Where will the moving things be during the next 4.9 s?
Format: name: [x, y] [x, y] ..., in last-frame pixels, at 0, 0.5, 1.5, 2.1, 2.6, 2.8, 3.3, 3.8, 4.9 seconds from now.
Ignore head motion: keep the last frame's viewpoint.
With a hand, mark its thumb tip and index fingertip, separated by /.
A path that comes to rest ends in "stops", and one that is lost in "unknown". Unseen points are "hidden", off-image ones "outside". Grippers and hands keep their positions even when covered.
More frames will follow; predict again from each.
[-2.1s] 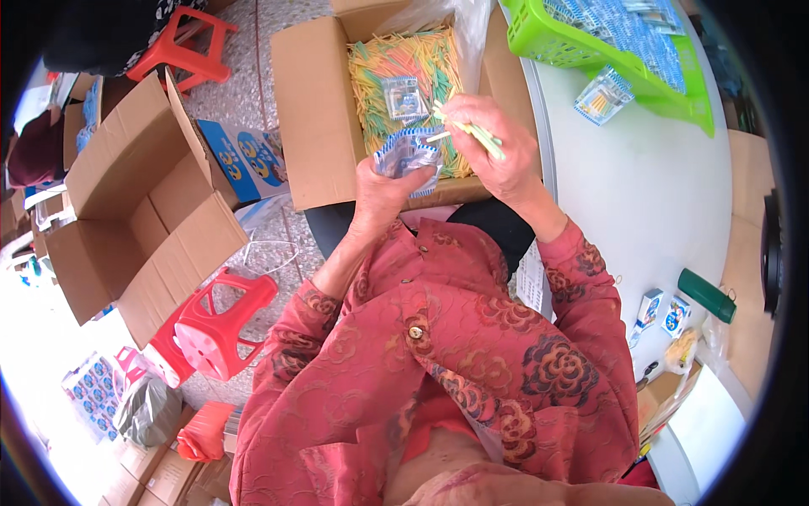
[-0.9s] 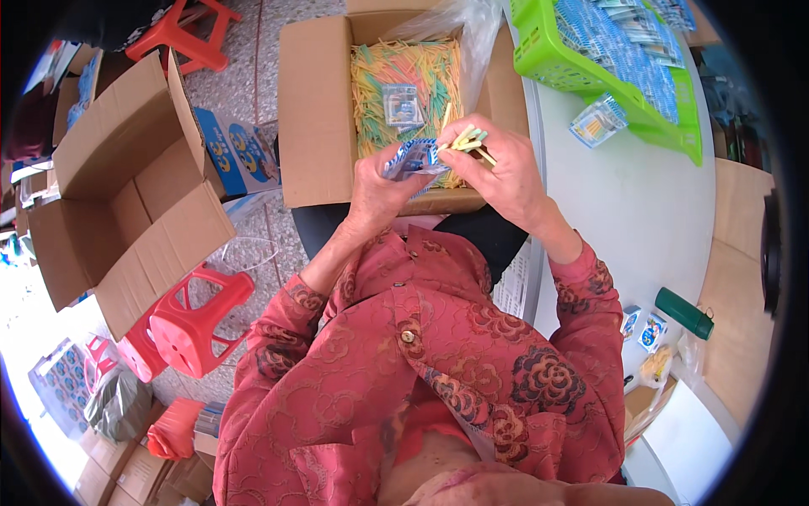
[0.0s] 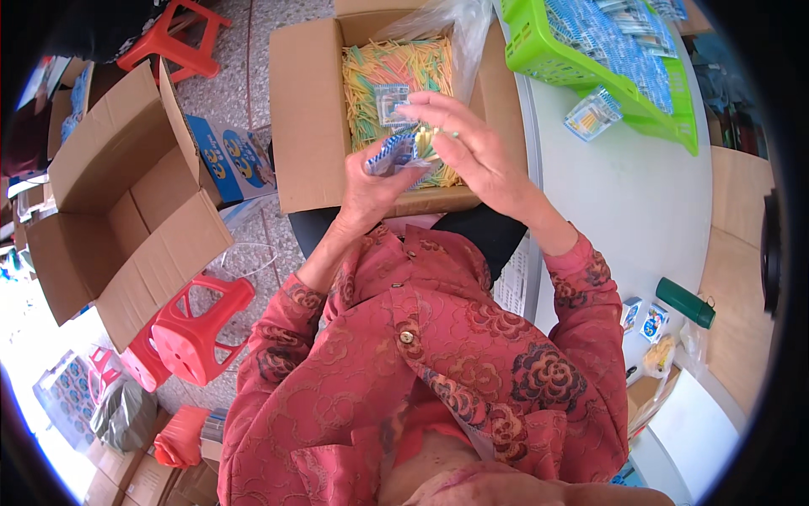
stack of blue-striped plastic pouches: [386, 153] [345, 149] [332, 164] [359, 152] [360, 153] [351, 152] [356, 148] [370, 144] [382, 139]
clear blue-striped pouch: [417, 151] [382, 144] [367, 157] [391, 143] [396, 141] [390, 139] [442, 122] [577, 128] [591, 119]
bunch of mostly yellow sticks: [425, 143] [384, 133] [363, 148] [391, 135] [396, 138] [388, 134] [448, 113] [572, 133] hidden
few green and yellow sticks: hidden hidden [398, 142] [424, 113] [404, 135] [395, 130] [457, 96] hidden hidden
left hand: [421, 170]/[415, 152] [387, 156]/[381, 132] [367, 168]/[363, 149] [389, 159]/[383, 144] [389, 161]/[385, 145] [394, 162]/[390, 139] [394, 162]/[386, 138] [396, 154]/[388, 132] [408, 149]/[406, 128]
right hand: [438, 137]/[412, 115] [424, 118]/[409, 94] [403, 157]/[405, 158] [422, 122]/[421, 113] [418, 120]/[407, 108] [431, 113]/[419, 99] [483, 113]/[477, 101] [596, 131]/[595, 125] [422, 124]/[433, 120]

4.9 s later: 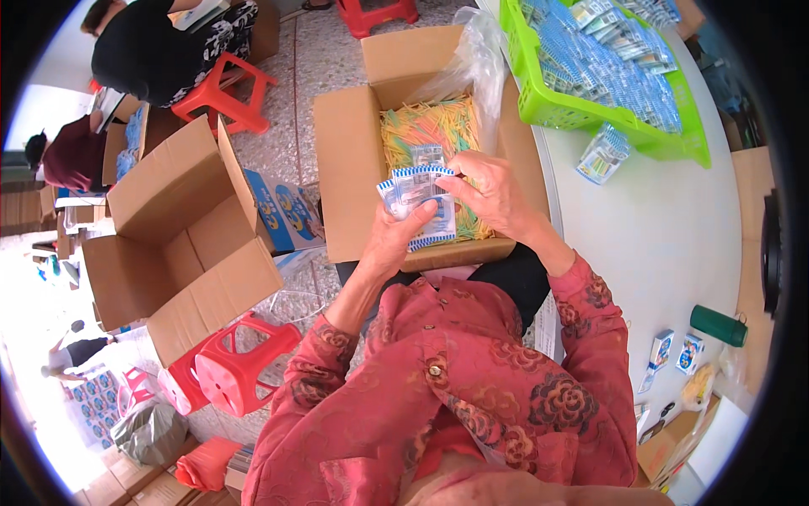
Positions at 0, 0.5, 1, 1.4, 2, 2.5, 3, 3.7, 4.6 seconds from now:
stack of blue-striped plastic pouches: [411, 197] [403, 202] [391, 202] [385, 199] [362, 188] [356, 190] [365, 201] [343, 185] [320, 213]
clear blue-striped pouch: [430, 205] [430, 204] [432, 207] [419, 204] [402, 196] [395, 203] [396, 206] [366, 183] [344, 205]
left hand: [433, 206]/[432, 187] [426, 207]/[426, 188] [425, 210]/[419, 192] [419, 207]/[411, 186] [393, 196]/[382, 174] [393, 203]/[377, 177] [396, 207]/[387, 189] [378, 187]/[368, 172] [350, 210]/[333, 191]
right hand: [443, 183]/[452, 179] [435, 193]/[439, 181] [434, 196]/[433, 182] [436, 202]/[430, 171] [417, 202]/[413, 196] [398, 182]/[396, 172] [396, 203]/[394, 191] [366, 180]/[371, 172] [422, 193]/[423, 193]

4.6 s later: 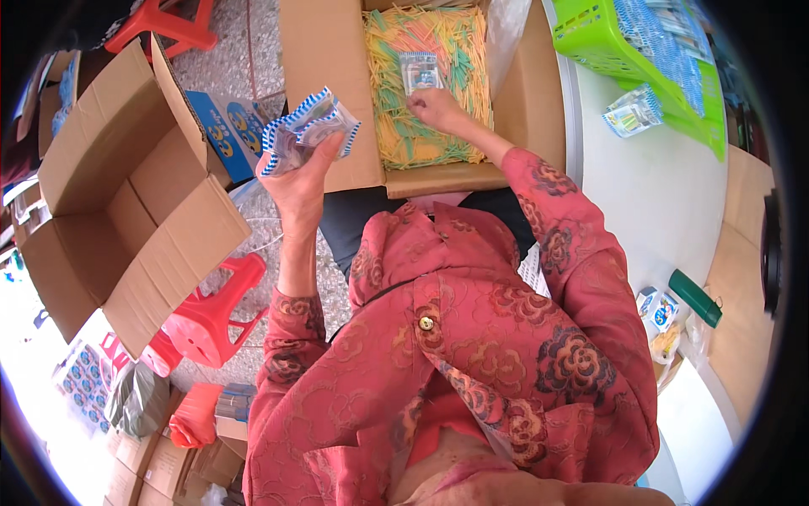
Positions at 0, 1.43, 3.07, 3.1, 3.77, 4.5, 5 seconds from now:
stack of blue-striped plastic pouches: [295, 139] [309, 149] [330, 162] [334, 159] [396, 150] stops
clear blue-striped pouch: [329, 126] [342, 135] [369, 156] [374, 154] [440, 154] [444, 155] [442, 146]
bunch of yellow and green sticks: hidden hidden [432, 141] [433, 133] [492, 108] [470, 122] [469, 129]
left hand: [336, 133]/[312, 108] [347, 148]/[332, 132] [370, 167]/[353, 143] [374, 166]/[358, 144] [427, 164]/[420, 147] [435, 168]/[425, 151] [443, 166]/[435, 143]
right hand: [409, 107]/[409, 107] [394, 154]/[405, 154] [420, 144]/[418, 149] [422, 138]/[418, 144] [474, 125]/[446, 124] [458, 136]/[414, 111] [477, 134]/[415, 80]

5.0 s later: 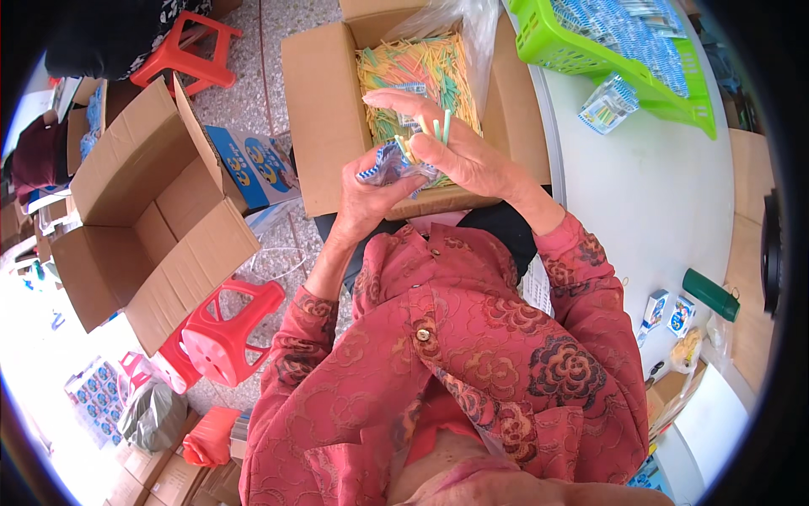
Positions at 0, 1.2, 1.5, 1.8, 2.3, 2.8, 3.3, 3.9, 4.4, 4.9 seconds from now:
stack of blue-striped plastic pouches: [382, 166] [381, 162] [381, 148] [394, 143] [412, 139] [411, 137] [429, 143] [411, 148] [405, 152] [399, 151]
clear blue-striped pouch: [411, 159] [416, 158] [437, 148] [448, 152] [472, 158] [576, 128] [607, 122] stops
clear blue-striped pouch: hidden hidden hidden hidden hidden hidden hidden [455, 154] [443, 156] [437, 157]
bunch of yellow and green sticks: [421, 138] [414, 149] [442, 131] [455, 141] [477, 159] [575, 134] [606, 127] hidden hidden hidden
left hand: [421, 180]/[413, 161] [421, 175]/[416, 153] [421, 164]/[411, 139] [426, 159]/[417, 137] [424, 153]/[419, 138] [404, 147]/[395, 122] [423, 151]/[419, 133] [427, 162]/[422, 140] [431, 169]/[431, 149] [434, 176]/[425, 145]
right hand: [421, 139]/[376, 105] [445, 149]/[438, 139] [475, 127]/[467, 120] [477, 135]/[476, 120] [496, 142]/[491, 125] [600, 127]/[602, 121] [627, 123]/[637, 117] [470, 142]/[474, 137] [451, 152]/[462, 140] [443, 154]/[443, 138]

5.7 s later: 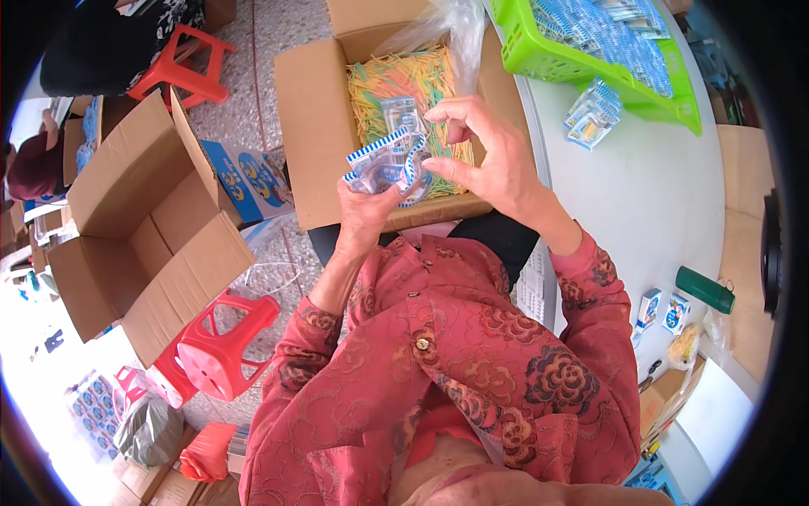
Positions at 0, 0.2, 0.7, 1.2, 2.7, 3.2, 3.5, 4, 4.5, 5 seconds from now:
stack of blue-striped plastic pouches: [377, 167] [378, 169] [366, 167] [366, 168] [288, 169] [310, 174] [314, 174] [325, 168] stops
clear blue-striped pouch: [408, 168] [411, 173] [404, 175] [406, 177] [323, 166] [347, 170] [351, 170] [358, 166] stops
left hand: [417, 185]/[402, 157] [415, 189]/[402, 162] [403, 182]/[391, 161] [399, 181]/[386, 157] [328, 169]/[306, 153] [348, 178]/[331, 160] [350, 178]/[332, 159] [360, 171]/[346, 156] stops
right hand: [431, 163]/[433, 130] [424, 173]/[426, 153] [427, 170]/[418, 152] [439, 180]/[428, 169] [459, 145]/[464, 147] [457, 121]/[459, 117] [442, 94]/[445, 88] [430, 90]/[435, 90] [425, 93]/[428, 93] [422, 94]/[428, 93]

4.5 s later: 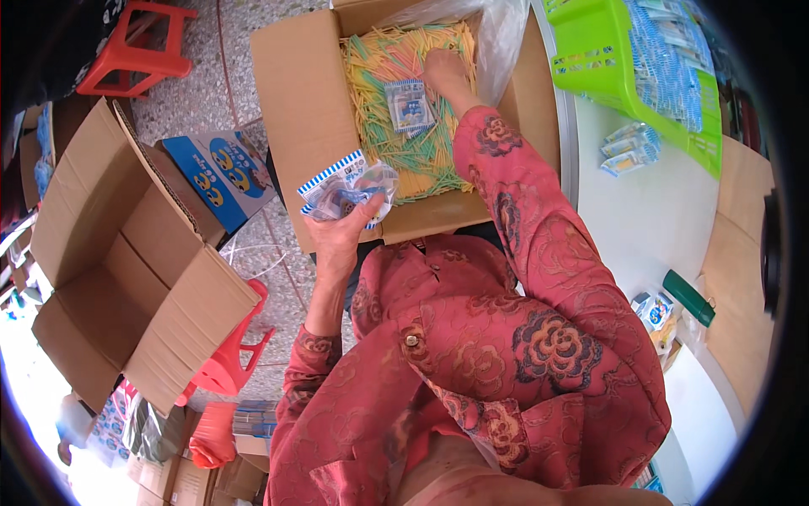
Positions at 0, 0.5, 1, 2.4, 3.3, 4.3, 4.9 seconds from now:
stack of blue-striped plastic pouches: [332, 191] [329, 193] [337, 202] [387, 204] [393, 205] [398, 195] [392, 196]
clear blue-striped pouch: [375, 188] [372, 189] [382, 198] [423, 213] [431, 221] [443, 196] [442, 209]
bunch of pastel sticks: hidden [427, 78] [446, 123] [490, 242] [473, 207] [494, 201] [491, 237]
left hand: [377, 197]/[356, 174] [376, 200]/[353, 178] [385, 210]/[365, 186] [426, 222]/[414, 197] [427, 221]/[418, 197] [444, 213]/[429, 182] [449, 228]/[425, 177]
right hand: [429, 68]/[432, 68] [426, 68]/[433, 67] [438, 122]/[441, 120] [473, 226]/[467, 229] [454, 224]/[448, 211] [499, 193]/[490, 190] [505, 245]/[502, 230]

